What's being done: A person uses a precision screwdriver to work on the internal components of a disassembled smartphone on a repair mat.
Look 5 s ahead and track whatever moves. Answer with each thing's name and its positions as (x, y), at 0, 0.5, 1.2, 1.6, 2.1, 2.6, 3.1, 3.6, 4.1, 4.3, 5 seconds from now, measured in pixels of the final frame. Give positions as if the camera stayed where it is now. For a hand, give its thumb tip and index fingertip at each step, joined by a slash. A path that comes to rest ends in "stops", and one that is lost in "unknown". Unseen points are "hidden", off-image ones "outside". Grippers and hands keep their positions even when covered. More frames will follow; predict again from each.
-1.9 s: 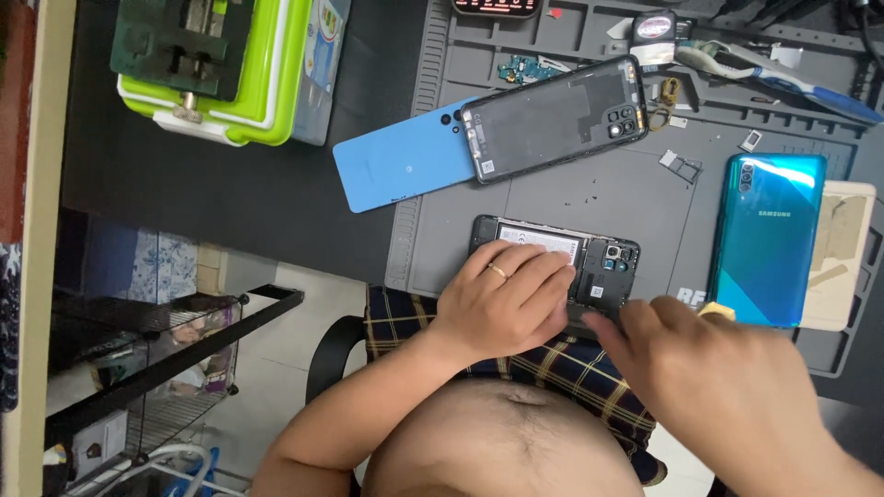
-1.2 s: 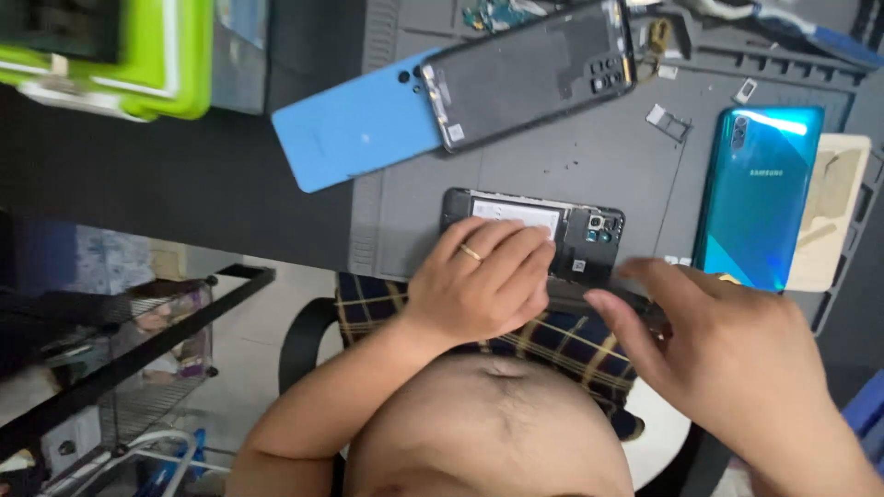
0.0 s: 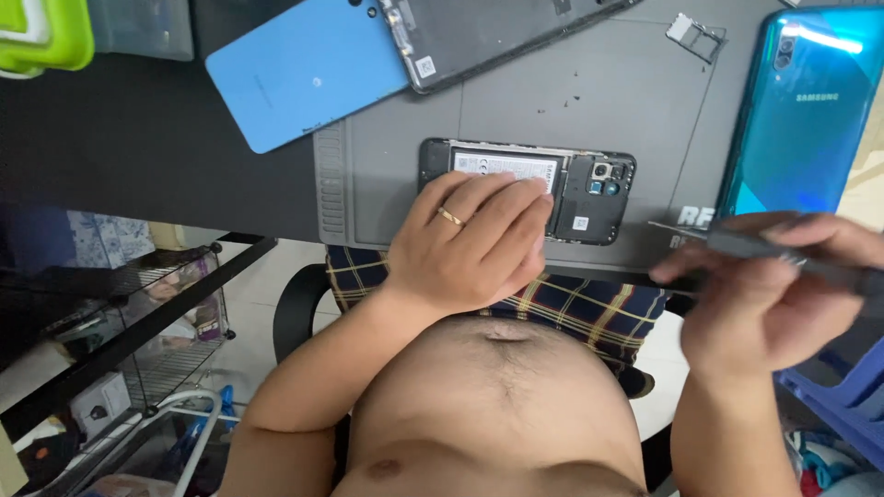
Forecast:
dark gray precision screwdriver: (780, 255) (717, 276) (650, 240) (633, 234) (654, 245) (706, 84) (708, 95) (678, 211) (670, 214) (668, 215) (651, 222)
left hand: (529, 221)/(546, 201) (531, 220)/(547, 200) (526, 220)/(541, 199) (530, 227)/(538, 204) (533, 227)/(541, 205) (535, 223)/(547, 200) (535, 225)/(548, 199) (570, 219)/(547, 201) (554, 210)/(544, 210) stops
right hand: (769, 264)/(779, 235) (690, 280)/(717, 257) (651, 256)/(657, 233) (684, 237)/(673, 242) (642, 263)/(676, 248) (661, 71)/(672, 74) (662, 84)/(667, 86) (648, 204)/(642, 195) (638, 212)/(636, 203) (635, 212)/(632, 205) (615, 220)/(617, 205)

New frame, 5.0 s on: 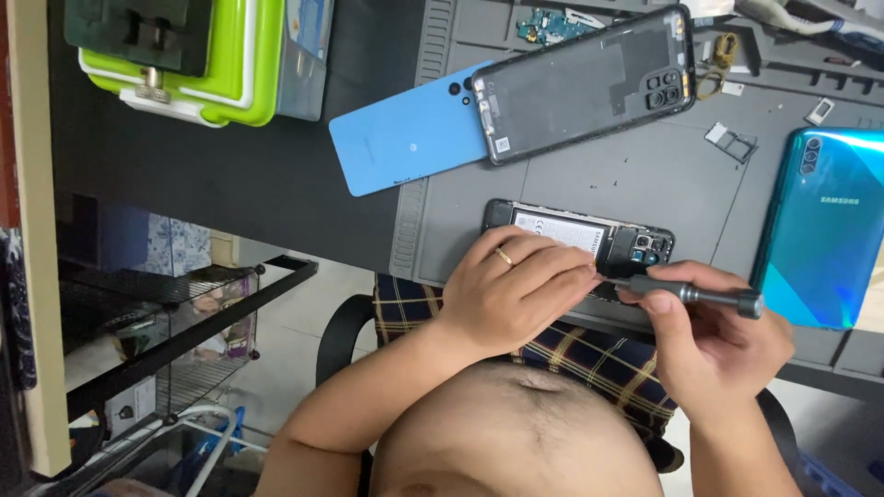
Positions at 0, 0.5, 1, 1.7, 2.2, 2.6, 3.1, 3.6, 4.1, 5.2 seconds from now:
dark gray precision screwdriver: (687, 291) (712, 305) (759, 330) (740, 304) (710, 266) (698, 268) (840, 225) (706, 180) (708, 174) (689, 287)
left hand: (596, 270)/(588, 274) (613, 305)/(593, 266) (595, 265)/(609, 263) (598, 269)/(610, 256) (563, 270)/(563, 274) (576, 274)/(572, 276) (588, 279)/(592, 272) (591, 271)/(595, 259) (587, 267)/(596, 263) (604, 265)/(589, 255)
right hand: (654, 286)/(655, 272) (682, 298)/(690, 286) (739, 330)/(736, 299) (712, 313)/(727, 265) (709, 286)/(733, 262) (697, 281)/(737, 272) (745, 216)/(774, 200) (672, 181)/(677, 165) (676, 176)/(678, 158) (663, 287)/(665, 263)

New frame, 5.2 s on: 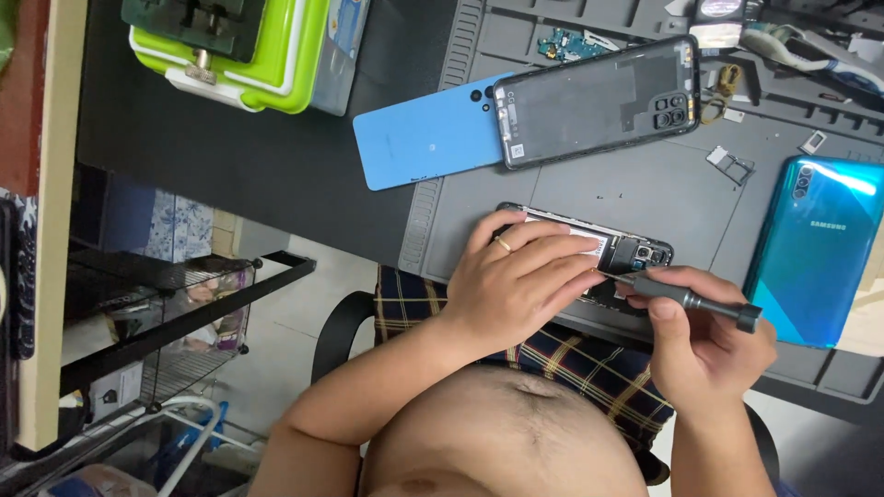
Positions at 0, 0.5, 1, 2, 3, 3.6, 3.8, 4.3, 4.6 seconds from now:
dark gray precision screwdriver: (684, 297) (689, 296) (685, 298) (680, 301) (775, 327) (735, 301) (730, 300) (727, 297) (716, 291)
left hand: (605, 271)/(591, 260) (558, 75)/outside (550, 69)/outside (573, 265)/(564, 180) (604, 311)/(590, 285) (594, 300)/(590, 282) (595, 297)/(588, 281) stops
right hand: (659, 296)/(662, 274) (666, 294)/(667, 275) (662, 295)/(664, 280) (655, 296)/(659, 280) (744, 316)/(756, 298) (702, 288)/(713, 272) (696, 287)/(709, 273) (696, 286)/(704, 274) (683, 276)/(697, 264)

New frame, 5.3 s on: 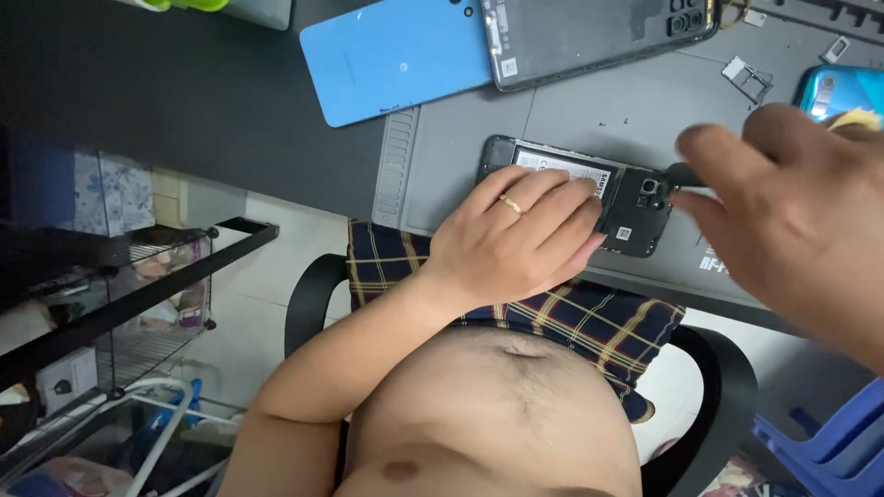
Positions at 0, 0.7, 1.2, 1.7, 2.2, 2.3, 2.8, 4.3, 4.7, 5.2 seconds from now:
dark gray precision screwdriver: (687, 175) (716, 184) (798, 142) (729, 144) (822, 216) (828, 250) (776, 280) (705, 301) (625, 272) (736, 284)
left hand: (604, 228)/(589, 207) (612, 223)/(595, 206) (618, 218)/(604, 197) (611, 213)/(607, 195) (606, 214)/(606, 198) (608, 214)/(605, 197) (605, 214)/(606, 196) (607, 218)/(602, 198) stops
right hand: (672, 185)/(735, 182) (688, 201)/(720, 182) (759, 136)/(761, 131) (699, 133)/(706, 121) (780, 210)/(784, 188) (799, 249)/(792, 228) (752, 273)/(743, 259) (665, 284)/(679, 265) (662, 302)/(641, 263) (690, 275)/(715, 266)

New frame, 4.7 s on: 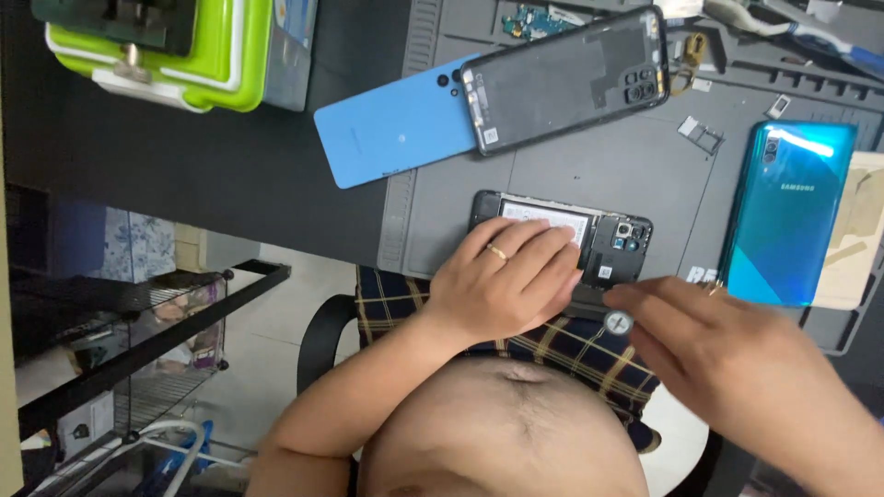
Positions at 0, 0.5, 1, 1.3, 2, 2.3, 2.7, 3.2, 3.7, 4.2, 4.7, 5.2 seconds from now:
dark gray precision screwdriver: (605, 309) (707, 318) (690, 326) (688, 322) (617, 301) (589, 297) (597, 303) (603, 303) (618, 305) (613, 300) (760, 228) (659, 169)
right hand: (640, 337)/(618, 301) (664, 311)/(688, 301) (659, 324)/(679, 305) (657, 321)/(678, 304) (652, 319)/(636, 313) (620, 312)/(650, 339) (646, 320)/(654, 335) (609, 320)/(665, 319) (600, 326)/(680, 361) (613, 312)/(680, 355) (699, 237)/(718, 201) (634, 171)/(633, 161)

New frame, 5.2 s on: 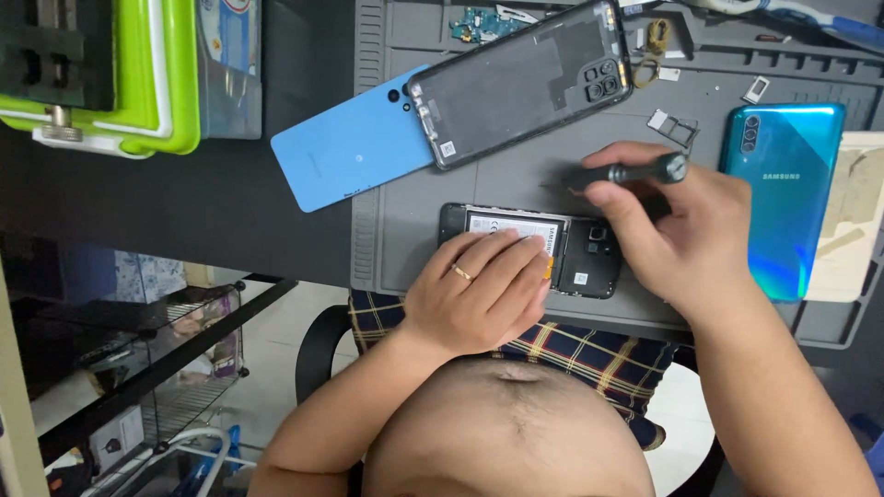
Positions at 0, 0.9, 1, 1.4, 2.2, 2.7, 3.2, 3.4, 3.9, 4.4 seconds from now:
dark gray precision screwdriver: (622, 174) (626, 274) (624, 273) (615, 282) (607, 290) (603, 291) (603, 289) (599, 290) (667, 311) (775, 331)
left hand: (542, 283)/(544, 259) (555, 284)/(539, 252) (555, 281)/(539, 254) (543, 270)/(539, 262) (537, 267)/(537, 266) (537, 267)/(530, 269) (538, 267)/(529, 271) (539, 267)/(528, 272) (574, 310)/(544, 266) (549, 358)/(541, 299)
right hand: (596, 179)/(596, 167) (611, 279)/(605, 257) (609, 280)/(604, 257) (598, 288)/(597, 266) (589, 298)/(590, 273) (584, 300)/(586, 274) (583, 299)/(585, 274) (578, 298)/(581, 272) (642, 316)/(650, 291) (750, 336)/(758, 308)

